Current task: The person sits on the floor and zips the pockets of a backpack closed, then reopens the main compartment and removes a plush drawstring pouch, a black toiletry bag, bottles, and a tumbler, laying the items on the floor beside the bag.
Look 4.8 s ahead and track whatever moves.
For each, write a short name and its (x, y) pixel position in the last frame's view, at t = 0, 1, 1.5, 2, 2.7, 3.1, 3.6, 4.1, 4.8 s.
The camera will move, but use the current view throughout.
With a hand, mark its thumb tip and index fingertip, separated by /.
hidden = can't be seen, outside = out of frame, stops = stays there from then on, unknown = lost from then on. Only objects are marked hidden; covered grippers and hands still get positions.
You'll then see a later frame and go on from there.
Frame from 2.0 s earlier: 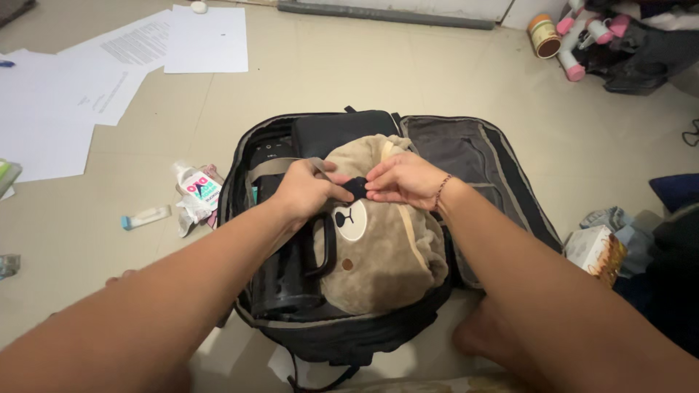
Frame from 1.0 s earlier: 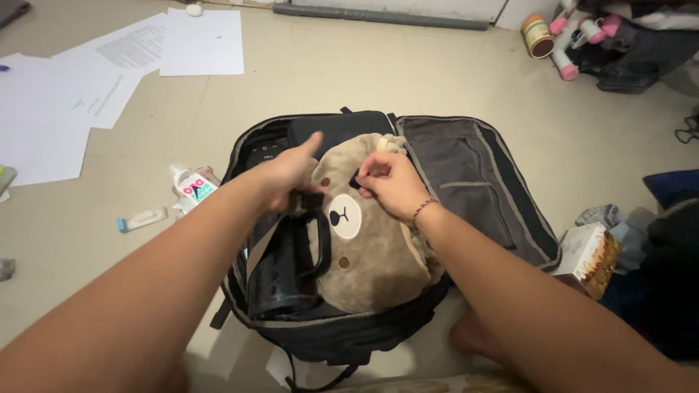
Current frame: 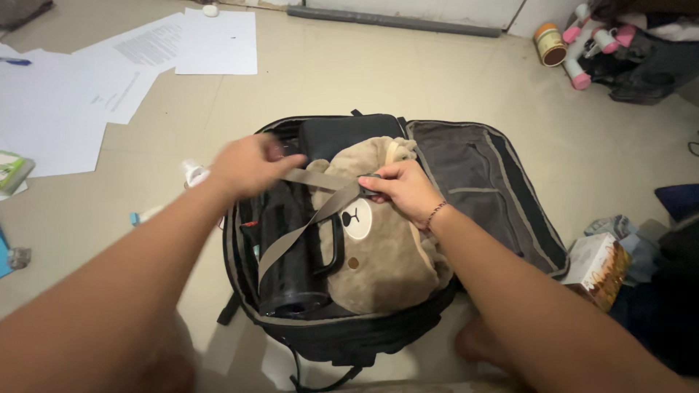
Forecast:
black backpack: (355, 240) (357, 239) (357, 240) (356, 239) (355, 238) (355, 237) (356, 237) (377, 216) (379, 206)
left hand: (300, 164)/(273, 165) (272, 134)/(280, 140) (385, 194)/(371, 211) (381, 198)/(361, 207) (309, 190)/(272, 180) (284, 230)/(275, 240) (256, 302)/(255, 294) (356, 293)/(347, 286) (284, 239)/(288, 229)
right hand: (363, 180)/(365, 189) (386, 179)/(381, 179) (392, 181)/(382, 182) (398, 182)/(375, 181) (414, 173)/(426, 170) (410, 185)/(428, 181) (409, 187)/(429, 187) (440, 144)/(460, 146) (472, 190)/(463, 204)

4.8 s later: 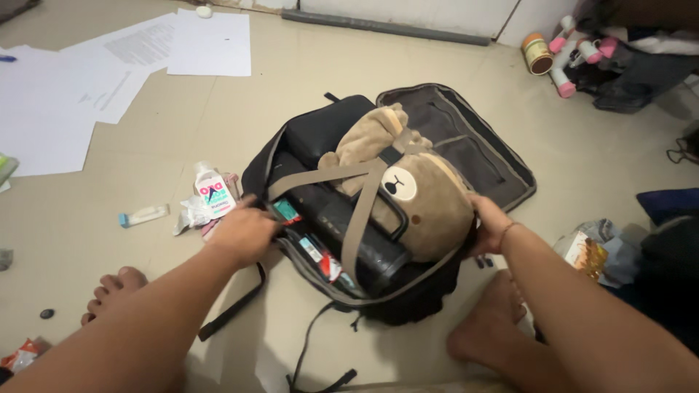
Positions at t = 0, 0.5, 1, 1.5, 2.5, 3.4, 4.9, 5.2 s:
black backpack: (371, 210) (354, 224) (348, 224) (354, 220) (372, 171) (397, 182) (399, 205) (401, 198)
left hand: (276, 241)/(280, 231) (257, 245)/(250, 233) (252, 242)/(250, 239) (260, 239)/(257, 234) (284, 240)/(283, 206) (321, 181)/(316, 173) (297, 282)/(292, 288) (303, 274)/(299, 282)
right hand: (463, 194)/(454, 208) (481, 195)/(470, 219) (502, 122)/(503, 124) (505, 237)/(480, 232) (478, 199)/(473, 187) (406, 232)/(390, 221) (361, 256)/(363, 202) (306, 283)/(297, 240)

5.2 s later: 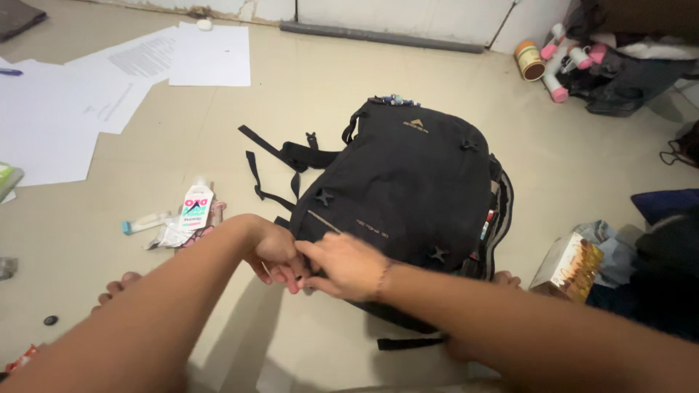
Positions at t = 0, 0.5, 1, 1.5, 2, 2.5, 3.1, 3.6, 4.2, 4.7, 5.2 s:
black backpack: (399, 202) (397, 206) (401, 203) (393, 199) (369, 185) (371, 186) (346, 178) (340, 175) (327, 190) (326, 192) (314, 185)
left hand: (303, 279)/(299, 288) (301, 282)/(299, 291) (306, 228)/(305, 244) (333, 259)/(320, 293) (266, 185)/(270, 195) (325, 250)/(327, 236) (255, 204)/(253, 183) (409, 249)/(423, 208) (304, 265)/(339, 202) (348, 271)/(343, 267) (244, 234)/(255, 201)
right hand: (306, 288)/(297, 245) (307, 286)/(306, 286) (319, 277)/(322, 284) (365, 315)/(377, 321) (398, 251)/(399, 258) (402, 250)/(403, 256) (469, 217)/(471, 225) (443, 213)/(445, 216) (365, 265)/(369, 277) (456, 199)/(459, 207) (404, 283)/(408, 294)

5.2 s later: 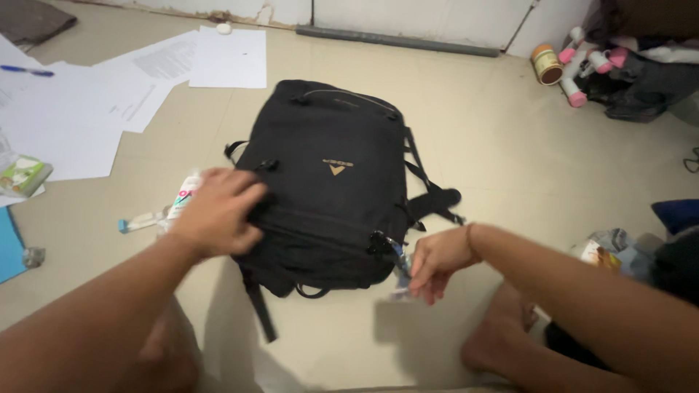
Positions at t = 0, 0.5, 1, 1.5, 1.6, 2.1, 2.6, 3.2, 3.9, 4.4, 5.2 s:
black backpack: (325, 186) (320, 182) (322, 185) (368, 194) (370, 194) (367, 196) (354, 201) (357, 204) (357, 204) (357, 204) (357, 196)
pink cartoon pouch: (208, 235) (208, 235) (208, 235) (208, 235) (208, 235) (208, 235) (208, 235) (239, 226) (224, 222) (356, 162) (412, 238)
left hand: (256, 232)/(267, 200) (372, 264)/(363, 255) (270, 184)/(231, 192) (356, 220)/(336, 221) (355, 226)/(342, 238) (344, 233)/(325, 245) (228, 221)/(195, 202) (257, 270)/(241, 242) (219, 237)/(221, 210) (323, 145)/(334, 127) (365, 219)/(371, 185)
right hand: (413, 286)/(416, 297) (426, 216)/(425, 222) (388, 227)/(401, 219) (464, 212)/(479, 216) (450, 217)/(465, 216) (391, 222)/(414, 234) (404, 224)/(434, 194) (420, 234)/(449, 217) (411, 228)/(440, 187) (364, 157)/(374, 141) (436, 210)/(421, 220)

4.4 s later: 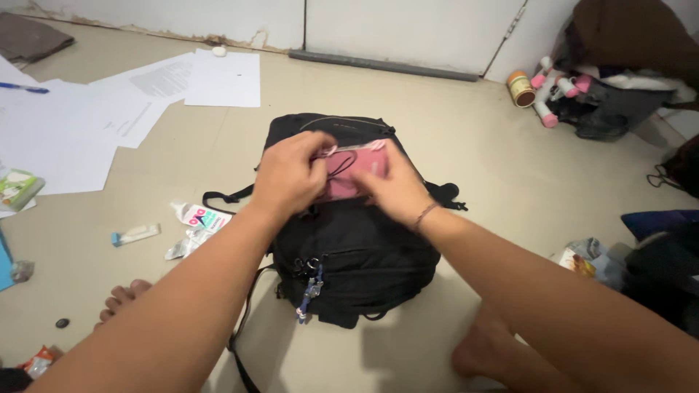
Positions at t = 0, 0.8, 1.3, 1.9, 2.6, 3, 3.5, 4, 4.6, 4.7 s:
black backpack: (349, 221) (347, 210) stops
pink cartoon pouch: (352, 172) (403, 248) (390, 245) (386, 244) (392, 239) (399, 247) (398, 244) (389, 234) hidden hidden
left hand: (316, 161)/(326, 144) (356, 232)/(361, 199) (353, 226)/(363, 202) (349, 231)/(360, 210) (348, 233)/(350, 216) (345, 239)/(344, 224) (344, 246)/(339, 222) (349, 250)/(332, 222) (350, 243)/(331, 236) (350, 232)/(333, 231)
right hand: (355, 171)/(364, 157) (424, 222)/(409, 233) (426, 217)/(422, 218) (418, 216)/(404, 218) (411, 237)/(409, 229) (422, 227)/(425, 230) (427, 226)/(424, 227) (422, 224)/(419, 223) (367, 228)/(379, 233) (365, 229)/(378, 231)

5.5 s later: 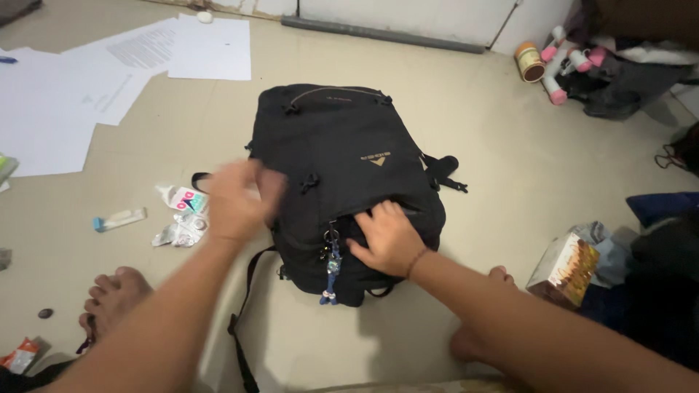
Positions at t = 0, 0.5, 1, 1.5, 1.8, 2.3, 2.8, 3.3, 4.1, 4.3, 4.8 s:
silver foil blister packs: (181, 230) (192, 230) (378, 177) (372, 222) hidden hidden hidden hidden hidden hidden hidden
white DEO spout sachet: (185, 200) (185, 200) (185, 200) (185, 200) (185, 200) (185, 200) (185, 200) (196, 208) (330, 143) (387, 172) (362, 221)
left hand: (277, 186)/(259, 187) (201, 248)/(197, 237) (365, 191)/(369, 160) (350, 206)/(348, 193) (352, 201)/(348, 197) (356, 200)/(350, 198) (360, 208)/(347, 203) (206, 233)/(206, 208) (310, 119)/(316, 123) (363, 144)/(369, 143) (351, 202)/(342, 196)
right hand: (349, 242)/(355, 212) (360, 243)/(362, 224) (371, 169)/(362, 163) (383, 237)/(363, 215) (371, 208)/(383, 217) (359, 192)/(367, 185) (376, 186)/(376, 180) (376, 224)/(379, 212) (356, 171)/(358, 164) (385, 181)/(380, 176) (381, 222)/(372, 203)

